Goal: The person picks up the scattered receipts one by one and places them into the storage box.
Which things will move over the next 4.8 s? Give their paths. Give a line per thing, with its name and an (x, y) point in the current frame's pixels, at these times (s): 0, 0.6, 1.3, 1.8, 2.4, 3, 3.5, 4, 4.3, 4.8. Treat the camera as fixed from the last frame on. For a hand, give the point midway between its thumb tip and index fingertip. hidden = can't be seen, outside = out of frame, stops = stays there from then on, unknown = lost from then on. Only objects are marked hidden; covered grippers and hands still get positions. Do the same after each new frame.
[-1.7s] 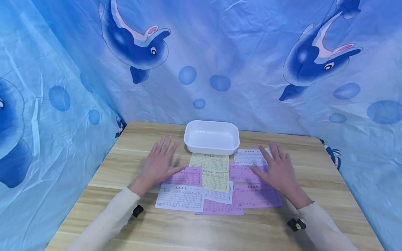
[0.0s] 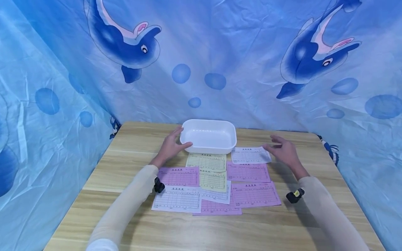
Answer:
white paper receipt: (251, 155) (251, 156) (251, 154) (252, 152) (257, 148) (262, 141) (261, 131) (252, 125) (245, 122) (230, 120)
right hand: (266, 141) (263, 148) (263, 151) (266, 150) (271, 148) (277, 141) (277, 130) (268, 124) (260, 121) (245, 119)

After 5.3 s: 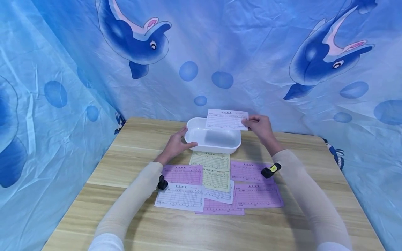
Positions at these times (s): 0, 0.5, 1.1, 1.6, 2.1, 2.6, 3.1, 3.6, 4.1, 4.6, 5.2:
white paper receipt: (227, 119) (217, 124) (209, 130) (207, 133) (206, 135) (206, 138) (208, 140) stops
right hand: (241, 120) (228, 124) (221, 129) (217, 132) (216, 133) (215, 134) (220, 131) (231, 129) (249, 137) (265, 152) (270, 164)

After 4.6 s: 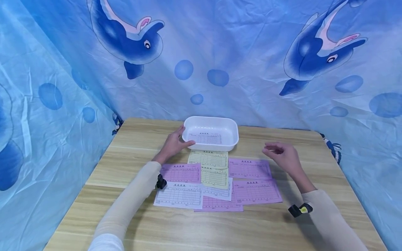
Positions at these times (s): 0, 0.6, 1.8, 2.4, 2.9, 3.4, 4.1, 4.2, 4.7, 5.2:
pink paper receipt: (249, 169) (249, 169) (249, 168) (250, 167) (252, 166) (253, 161) (258, 158) (257, 155) (252, 144) (239, 133)
right hand: (262, 148) (267, 160) (265, 166) (266, 167) (268, 164) (270, 161) (274, 155) (274, 153) (269, 143) (256, 133)

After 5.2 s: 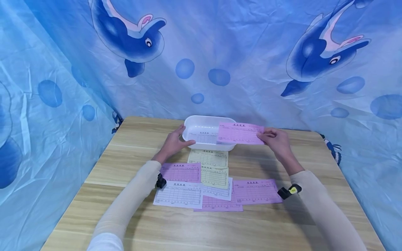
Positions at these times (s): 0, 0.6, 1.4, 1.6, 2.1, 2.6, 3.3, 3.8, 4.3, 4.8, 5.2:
pink paper receipt: (241, 134) (225, 124) (212, 123) (209, 125) (205, 130) (204, 134) stops
right hand: (257, 134) (240, 125) (224, 122) (222, 123) (216, 127) (213, 130) (217, 128) (225, 130) (244, 142) (262, 157) (269, 168)

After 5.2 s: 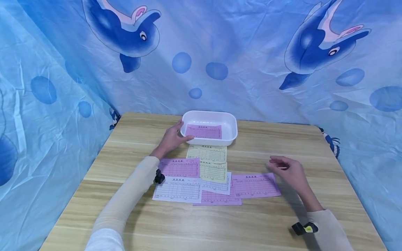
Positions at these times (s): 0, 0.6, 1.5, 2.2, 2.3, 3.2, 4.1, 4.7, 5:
pink paper receipt: (255, 185) (255, 185) (254, 185) (258, 182) (259, 179) (260, 154) (243, 129) (226, 119) (218, 117)
right hand: (268, 163) (273, 173) (269, 179) (274, 177) (275, 176) (280, 152) (260, 127) (242, 116) (233, 113)

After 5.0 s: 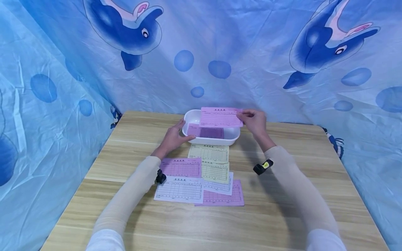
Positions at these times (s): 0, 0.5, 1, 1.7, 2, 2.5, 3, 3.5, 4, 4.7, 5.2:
pink paper receipt: (221, 117) (213, 116) (207, 122) (205, 129) stops
right hand: (236, 113) (226, 111) (218, 117) (214, 122) (214, 122) (222, 118) (225, 125) (212, 149) (201, 171) (198, 181) (196, 182)

